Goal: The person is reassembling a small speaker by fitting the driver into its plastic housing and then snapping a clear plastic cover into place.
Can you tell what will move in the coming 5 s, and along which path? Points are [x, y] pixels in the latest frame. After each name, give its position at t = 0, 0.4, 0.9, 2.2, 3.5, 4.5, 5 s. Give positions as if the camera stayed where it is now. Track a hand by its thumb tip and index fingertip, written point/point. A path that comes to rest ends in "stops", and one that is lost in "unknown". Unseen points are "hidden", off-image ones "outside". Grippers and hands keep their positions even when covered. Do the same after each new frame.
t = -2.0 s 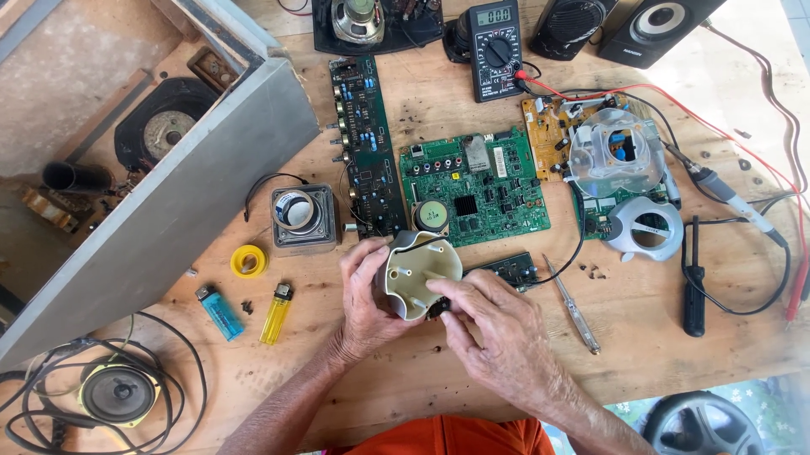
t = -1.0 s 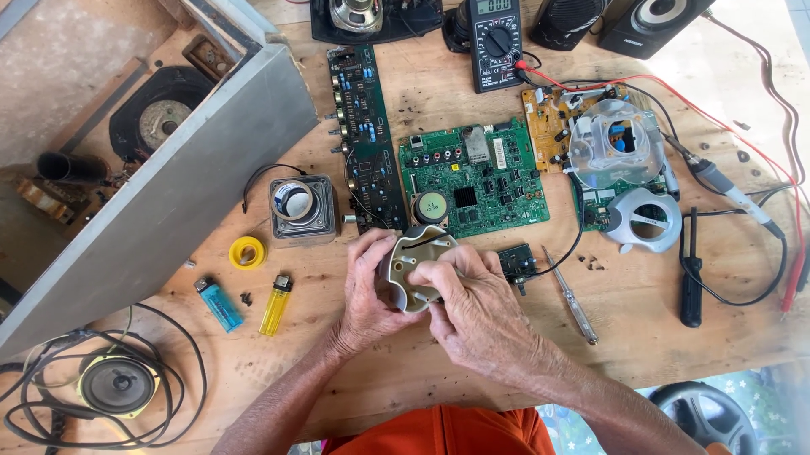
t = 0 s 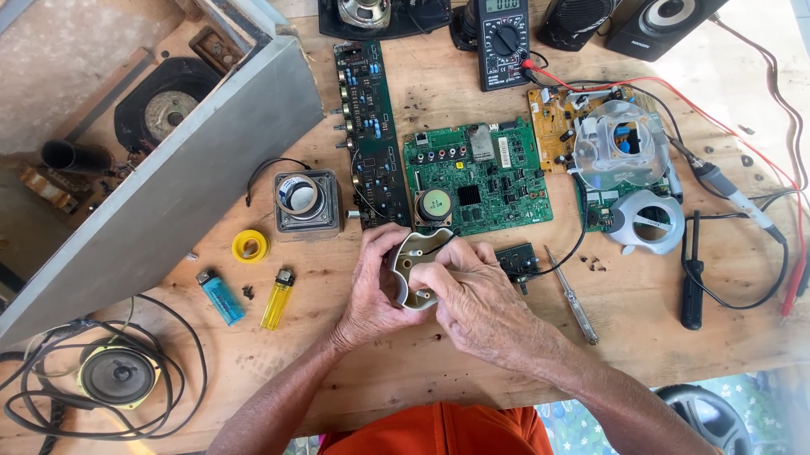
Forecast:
silver and cream plastic speaker housing: [421, 265] [424, 267] [428, 274] [433, 283] [428, 282] [423, 269] [420, 267]
thin black speaker cable: [437, 246] [441, 247] [448, 240] [453, 246] [451, 243] [440, 241] [435, 237]
left hand: [438, 294]/[406, 233] [443, 299]/[409, 234] [444, 306]/[423, 242] [449, 322]/[431, 250] [441, 321]/[427, 246] [430, 286]/[408, 255] [413, 279]/[402, 260]
right hand: [444, 296]/[417, 286] [437, 293]/[415, 289] [403, 324]/[406, 303] [417, 322]/[413, 310] [432, 283]/[429, 296] [426, 289]/[427, 291] [427, 287]/[426, 292]

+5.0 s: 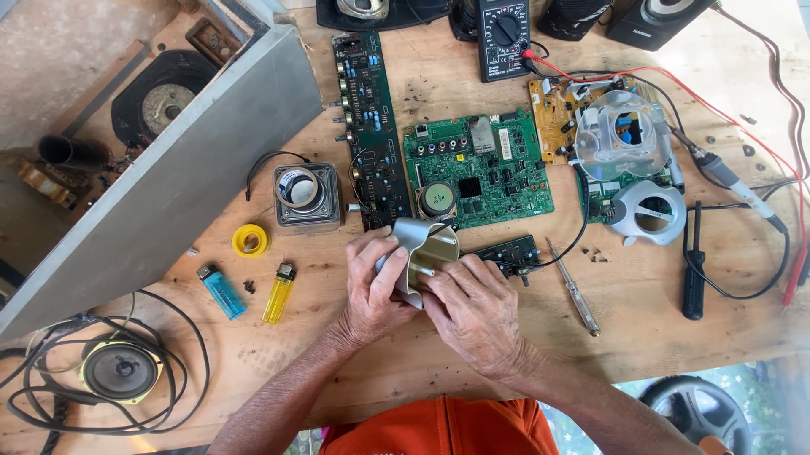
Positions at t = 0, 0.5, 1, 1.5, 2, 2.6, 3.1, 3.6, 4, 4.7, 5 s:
left hand: [415, 272]/[404, 251] [414, 268]/[401, 249] [421, 275]/[397, 245] [419, 270]/[400, 246] [417, 269]/[401, 243] [420, 269]/[396, 241] [417, 266]/[399, 244] [420, 266]/[395, 241] [422, 267]/[394, 240] [434, 284]/[386, 231] [427, 282]/[391, 221]
right hand: [429, 278]/[428, 284] [418, 280]/[418, 280] [431, 283]/[420, 277] [431, 286]/[423, 279] [428, 282]/[420, 281] [429, 285]/[420, 280] [424, 279]/[413, 274] [423, 278]/[418, 281] [422, 278]/[415, 276] [451, 282]/[435, 258] [445, 278]/[424, 259]

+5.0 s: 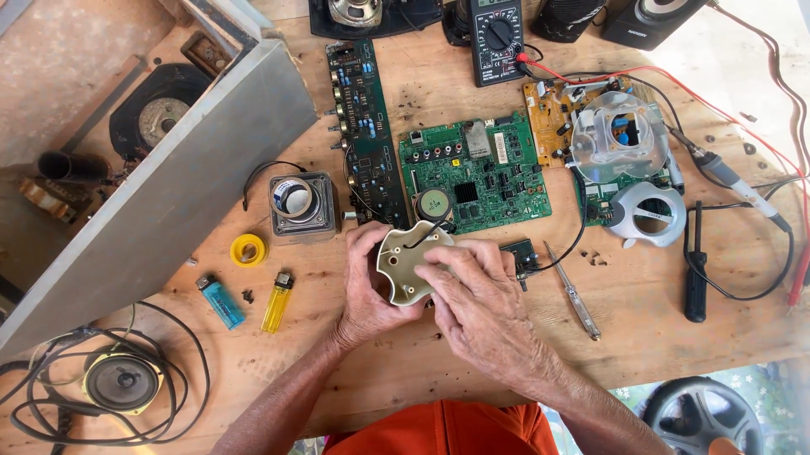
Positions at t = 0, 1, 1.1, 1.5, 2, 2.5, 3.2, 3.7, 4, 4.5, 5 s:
small round speaker driver: [433, 205] [433, 205] [433, 205] [433, 205] [433, 205] [433, 205] [433, 205] [433, 205] [436, 207] [436, 206] [479, 194]
thin black speaker cable: [424, 236] [430, 243] [432, 246] [440, 241] [436, 246] [430, 242] [428, 243] [413, 237] [413, 237] [413, 237] [427, 246]
left hand: [424, 290]/[387, 230] [431, 299]/[398, 239] [438, 307]/[401, 239] [437, 301]/[406, 242] [440, 299]/[405, 238] [438, 290]/[395, 245] [429, 286]/[394, 247] [419, 285]/[379, 223] [409, 295]/[380, 216] [416, 293]/[384, 217] [418, 297]/[387, 217]
right hand: [441, 287]/[419, 268] [429, 284]/[415, 284] [426, 282]/[418, 289] [401, 313]/[425, 292] [409, 310]/[419, 293] [423, 286]/[424, 295] [421, 297]/[417, 293] [496, 234]/[473, 219] [457, 223]/[439, 189] [440, 226]/[436, 188] [466, 215]/[484, 170]

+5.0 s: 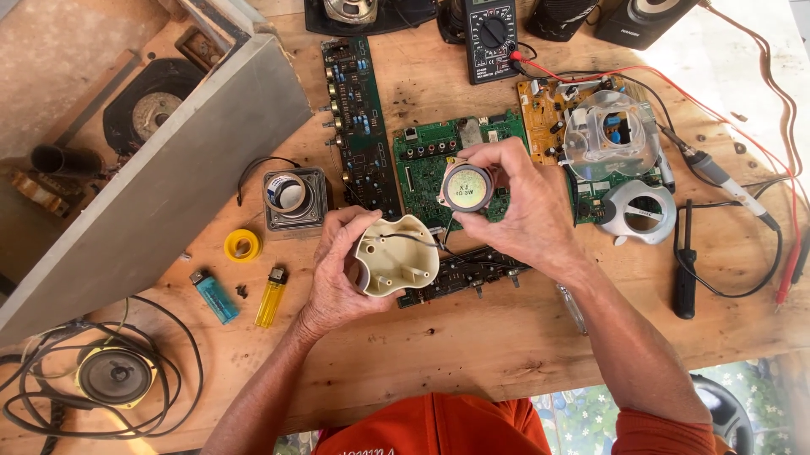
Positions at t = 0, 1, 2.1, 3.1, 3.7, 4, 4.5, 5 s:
silver and cream plastic speaker housing: [396, 257] [398, 258] [414, 263] [431, 259] [437, 256] [433, 251] [423, 251] [419, 261]
small round speaker driver: [467, 188] [449, 226] [472, 227] [487, 233] [495, 232] [491, 228] [482, 227] [477, 230]
thin black speaker cable: [415, 239] [407, 263] [434, 253] [449, 246] [452, 244] [445, 242] [434, 242] [430, 254]
left hand: [408, 290]/[377, 211] [413, 291]/[379, 216] [437, 305]/[394, 219] [414, 303]/[402, 220] [407, 252]/[413, 243] [396, 247]/[405, 245] [377, 241]/[399, 238] [387, 238]/[389, 242]
right hand: [455, 209]/[472, 164] [432, 224]/[447, 206] [458, 251]/[443, 218] [466, 245]/[453, 223] [475, 238]/[458, 219] [470, 235]/[457, 215] [457, 236]/[453, 217] [446, 245]/[461, 209]

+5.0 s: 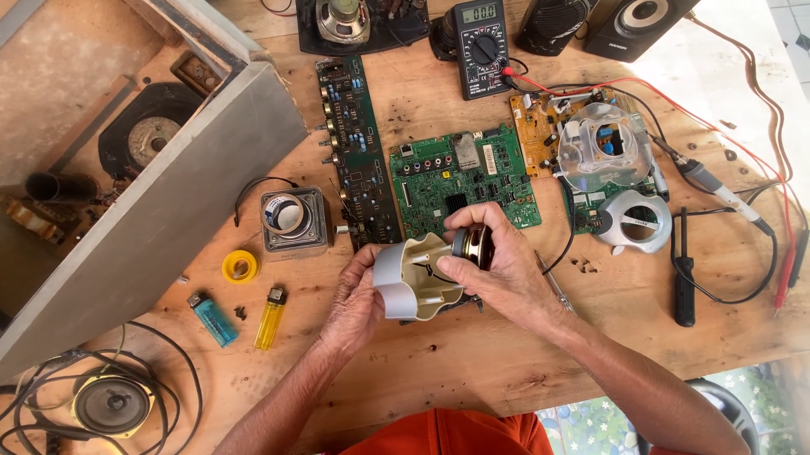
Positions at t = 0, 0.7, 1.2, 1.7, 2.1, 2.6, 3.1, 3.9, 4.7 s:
silver and cream plastic speaker housing: [416, 277] [408, 275] [402, 269] [402, 264] [402, 269] [394, 274] [391, 288] stops
small round speaker driver: [473, 246] [453, 260] [431, 272] [420, 271] [421, 273] [407, 281] [403, 296] [391, 301] [396, 300]
left hand: [384, 254]/[387, 258] [368, 263]/[372, 261] [364, 257]/[366, 261] [365, 259]/[368, 260] [369, 261]/[368, 268] [363, 257]/[362, 256] [356, 258]/[361, 256] [340, 260]/[384, 245] [368, 276]/[389, 245]
right hand: [443, 262]/[458, 225] [439, 282]/[436, 227] [407, 288]/[415, 234] [393, 285]/[403, 232] [396, 293]/[409, 230] [377, 305]/[392, 235] [429, 326]/[383, 256] [404, 322]/[378, 275] [407, 325]/[385, 277]

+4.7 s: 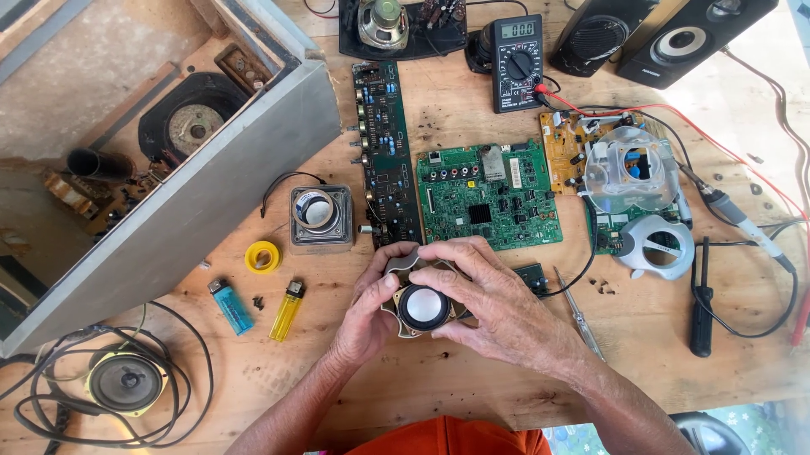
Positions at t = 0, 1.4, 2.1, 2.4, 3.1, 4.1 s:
silver and cream plastic speaker housing: [418, 293] [424, 293] [425, 296] [422, 296] [421, 295] [393, 262]
small round speaker driver: [423, 305] [429, 304] [429, 309] [427, 309] [425, 307] [369, 277]
left hand: [395, 278]/[414, 249] [407, 309]/[420, 251] [412, 320]/[418, 249] [411, 322]/[418, 249] [407, 317]/[415, 247] [354, 266]/[374, 217]
right hand: [430, 330]/[415, 280] [429, 327]/[433, 279] [432, 334]/[429, 282] [431, 333]/[428, 281] [426, 328]/[429, 279] [424, 263]/[408, 218]

